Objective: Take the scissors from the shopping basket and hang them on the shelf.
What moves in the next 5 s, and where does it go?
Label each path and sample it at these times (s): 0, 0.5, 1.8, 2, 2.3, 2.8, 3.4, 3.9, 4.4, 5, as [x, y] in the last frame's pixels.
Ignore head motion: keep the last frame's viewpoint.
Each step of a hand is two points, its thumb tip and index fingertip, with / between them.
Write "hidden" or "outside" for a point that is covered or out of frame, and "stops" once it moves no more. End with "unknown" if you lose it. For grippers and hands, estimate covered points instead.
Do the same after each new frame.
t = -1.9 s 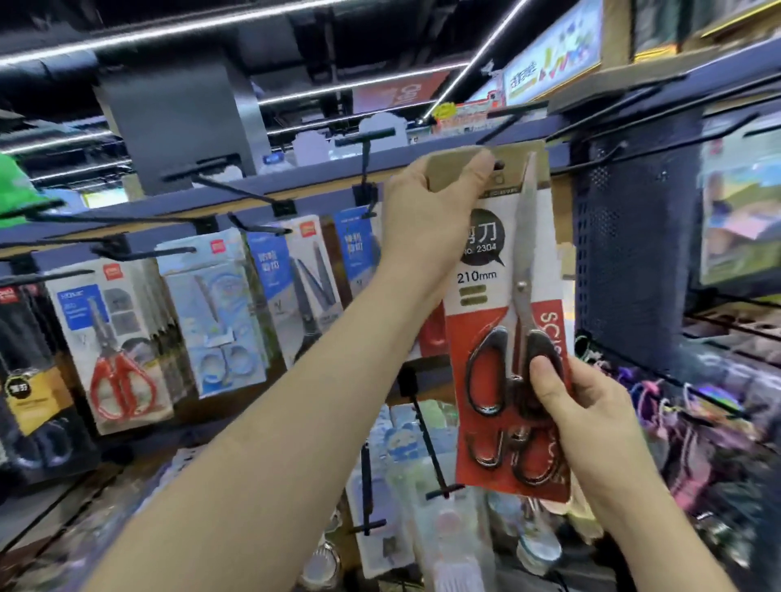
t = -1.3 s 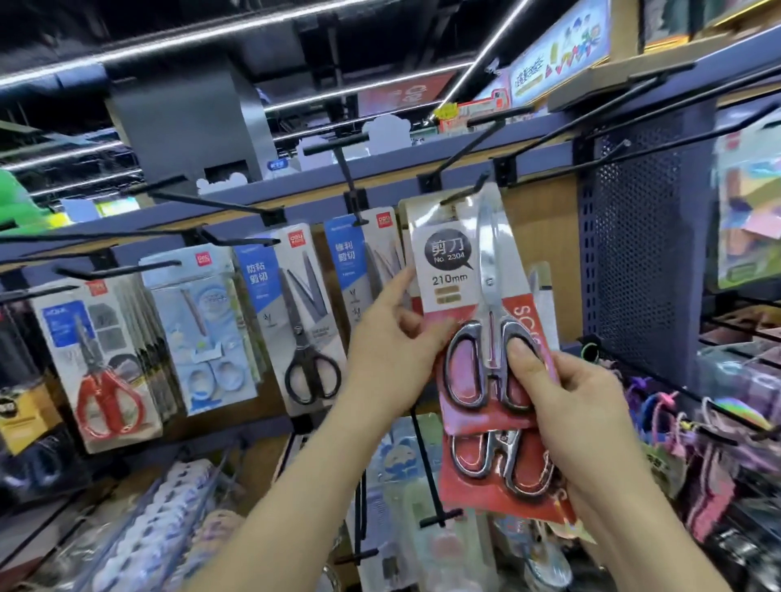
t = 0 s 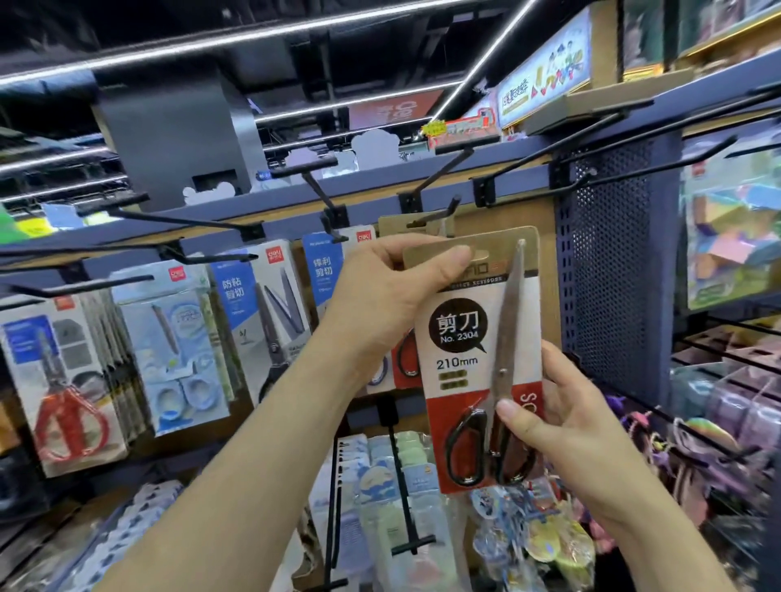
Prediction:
red and white 210mm scissors pack: [482, 360] [475, 334] [427, 307] [419, 302] [424, 301] [424, 301] hidden hidden hidden hidden
left hand: [466, 253]/[463, 248] [451, 189]/[458, 187] [406, 319]/[394, 268] [401, 316]/[389, 264] [400, 335]/[413, 313] outside outside outside outside outside
right hand: [493, 407]/[488, 347] [507, 376]/[478, 364] [448, 369]/[445, 307] [493, 391]/[473, 379] [620, 474]/[593, 469] outside unknown

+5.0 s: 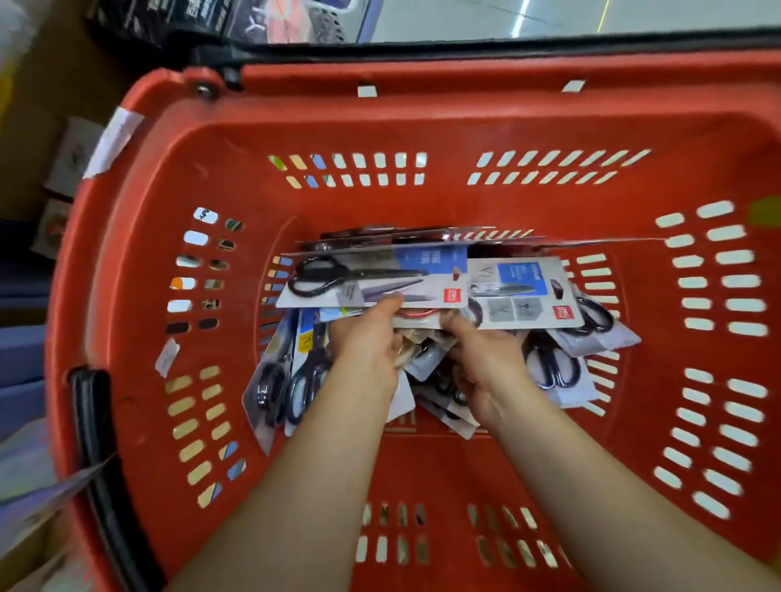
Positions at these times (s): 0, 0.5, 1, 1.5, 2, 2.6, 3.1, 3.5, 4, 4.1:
light blue children's scissors pack: [348, 317] [406, 292] [393, 230] [655, 267] [648, 274] [348, 398] hidden hidden hidden hidden
red-handled scissors pack: hidden hidden hidden [394, 382] [425, 470] [493, 338] hidden hidden hidden hidden
black-handled scissors pack: [376, 278] [434, 388] [313, 389] [543, 404] [610, 457] outside hidden hidden hidden hidden
red-handled scissors pack: [500, 297] [547, 326] [562, 375] hidden hidden outside outside hidden hidden hidden
left hand: [398, 297]/[386, 306] [440, 422]/[437, 418] [269, 460]/[307, 453] [473, 427]/[513, 408] [481, 364]/[493, 350] [406, 550]/[378, 458] unknown
right hand: [440, 319]/[446, 329] [528, 372]/[529, 358] [600, 405]/[585, 410] [589, 368]/[536, 358] [599, 473]/[579, 387] [780, 435]/[742, 357] outside unknown

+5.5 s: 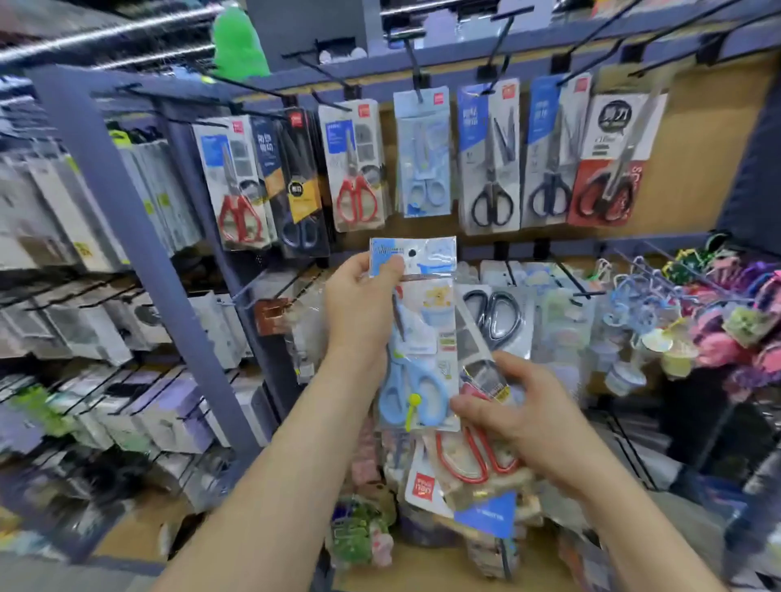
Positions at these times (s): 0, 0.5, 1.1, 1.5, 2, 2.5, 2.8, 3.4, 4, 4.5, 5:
light blue children's scissors pack: [415, 336] [407, 211] [413, 149] [415, 148] [424, 150] [416, 134] stops
red-handled scissors pack: [478, 415] [458, 253] [448, 190] [451, 182] [501, 186] [478, 202] [467, 192] [378, 221] [322, 157] [316, 160] [347, 166]
black-handled scissors pack: [494, 354] [474, 230] [478, 174] [484, 175] [547, 191] [515, 199] [497, 255] [428, 252] [356, 253] [346, 252] [377, 236]
left hand: [399, 260]/[404, 259] [395, 129]/[402, 133] [414, 68]/[416, 86] [412, 151]/[395, 106] [421, 147]/[410, 103] [476, 170]/[476, 161] [448, 152]/[446, 139] [339, 171]/[343, 176] [319, 86]/[318, 89] [314, 107]/[289, 66] [341, 165]/[320, 122]
right hand: [449, 405]/[457, 380] [439, 263]/[445, 246] [440, 201]/[446, 190] [445, 199]/[452, 187] [505, 201]/[512, 194] [483, 211]/[482, 206] [481, 236]/[476, 228] [408, 247]/[399, 246] [349, 211]/[341, 221] [344, 213]/[334, 222] [370, 213]/[370, 210]

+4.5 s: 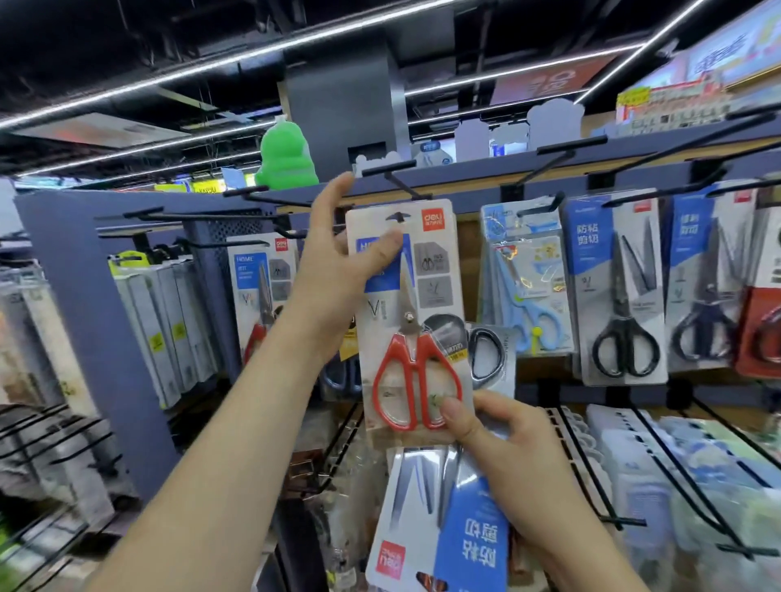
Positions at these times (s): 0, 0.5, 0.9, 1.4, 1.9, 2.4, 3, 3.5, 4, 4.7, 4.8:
red-handled scissors pack: [409, 323] [430, 307] [424, 292] [465, 275] stops
black-handled scissors pack: [449, 470] [486, 426] [527, 431] [554, 393] [494, 341] [536, 389] [609, 369] [724, 322] [668, 316] [635, 290] [625, 282]
red-handled scissors pack: hidden hidden [483, 360] [528, 431] [588, 423] [654, 463] [700, 543] [774, 519] [754, 475] outside outside
larger red-handled scissors pack: hidden hidden hidden hidden [630, 433] [618, 296] [688, 376] [752, 363] outside outside outside
left hand: [396, 236]/[364, 184] [418, 300]/[390, 244] [421, 293]/[395, 241] [530, 449]/[509, 401] [437, 376]/[446, 372] [432, 272]/[438, 268] [548, 242]/[551, 246] [725, 153]/[724, 166] [661, 307]/[630, 229] [648, 293]/[646, 243] [754, 311]/[731, 282]
right hand: [442, 397]/[423, 407] [472, 382]/[472, 378] [528, 394]/[530, 357] [558, 377]/[650, 297] [585, 390]/[573, 385] [648, 468]/[630, 422] [646, 472]/[747, 553] outside [764, 386]/[774, 463] outside outside

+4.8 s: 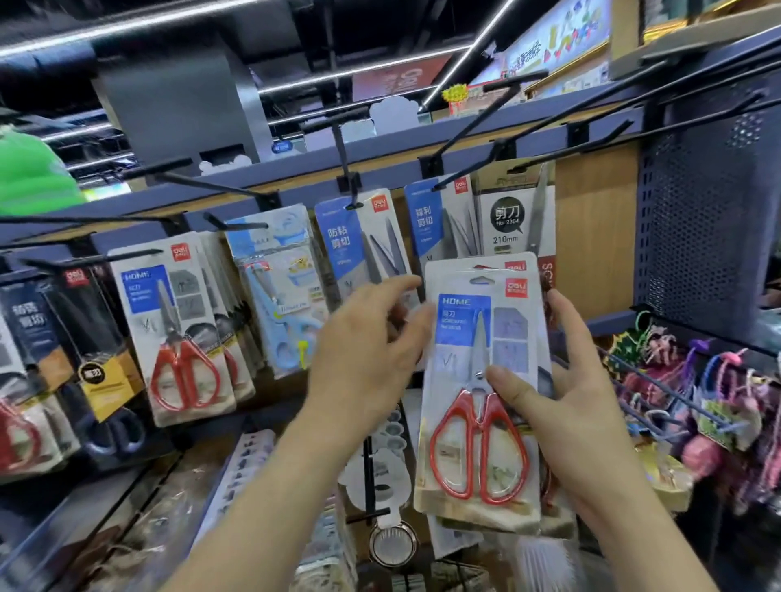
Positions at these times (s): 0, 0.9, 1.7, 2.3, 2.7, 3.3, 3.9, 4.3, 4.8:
red-handled scissors pack: [480, 397] [241, 389] [80, 394] [141, 351] [176, 330] [167, 331] stops
larger red-handled scissors pack: [525, 391] [278, 481] [55, 550] [170, 422] [231, 405] outside outside outside outside
left hand: [428, 299]/[420, 273] [168, 293]/[155, 270] [33, 251]/[44, 251] [118, 355]/[90, 297] [151, 336]/[133, 288] outside outside outside outside
right hand: [488, 367]/[548, 284] [295, 437]/[281, 418] [115, 435]/[108, 443] [207, 381]/[185, 381] [285, 369]/[303, 287] [35, 501]/[11, 462] outside outside outside

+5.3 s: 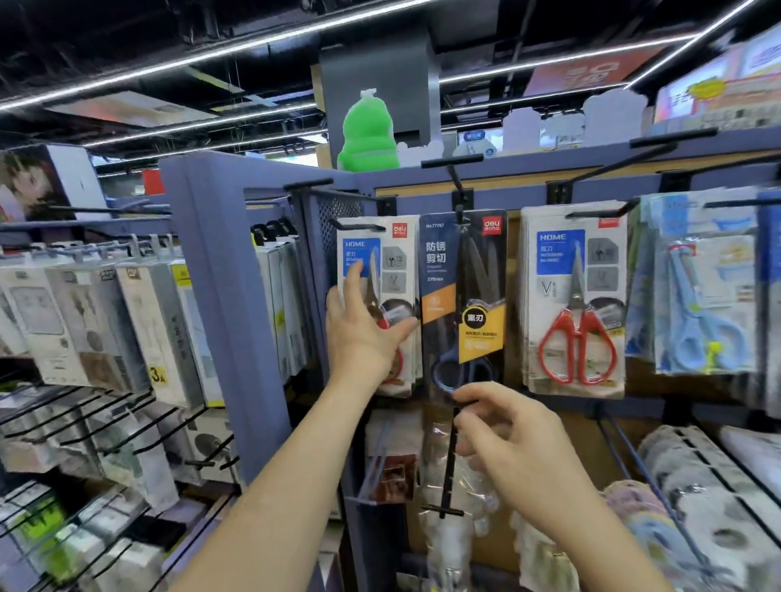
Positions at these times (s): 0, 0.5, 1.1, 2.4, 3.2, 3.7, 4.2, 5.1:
larger red-handled scissors pack: [378, 305] [390, 318] hidden hidden hidden hidden hidden hidden
left hand: [412, 317]/[358, 260] [518, 474]/[534, 459] outside unknown
right hand: [465, 414]/[448, 402] [657, 568]/[633, 560] unknown

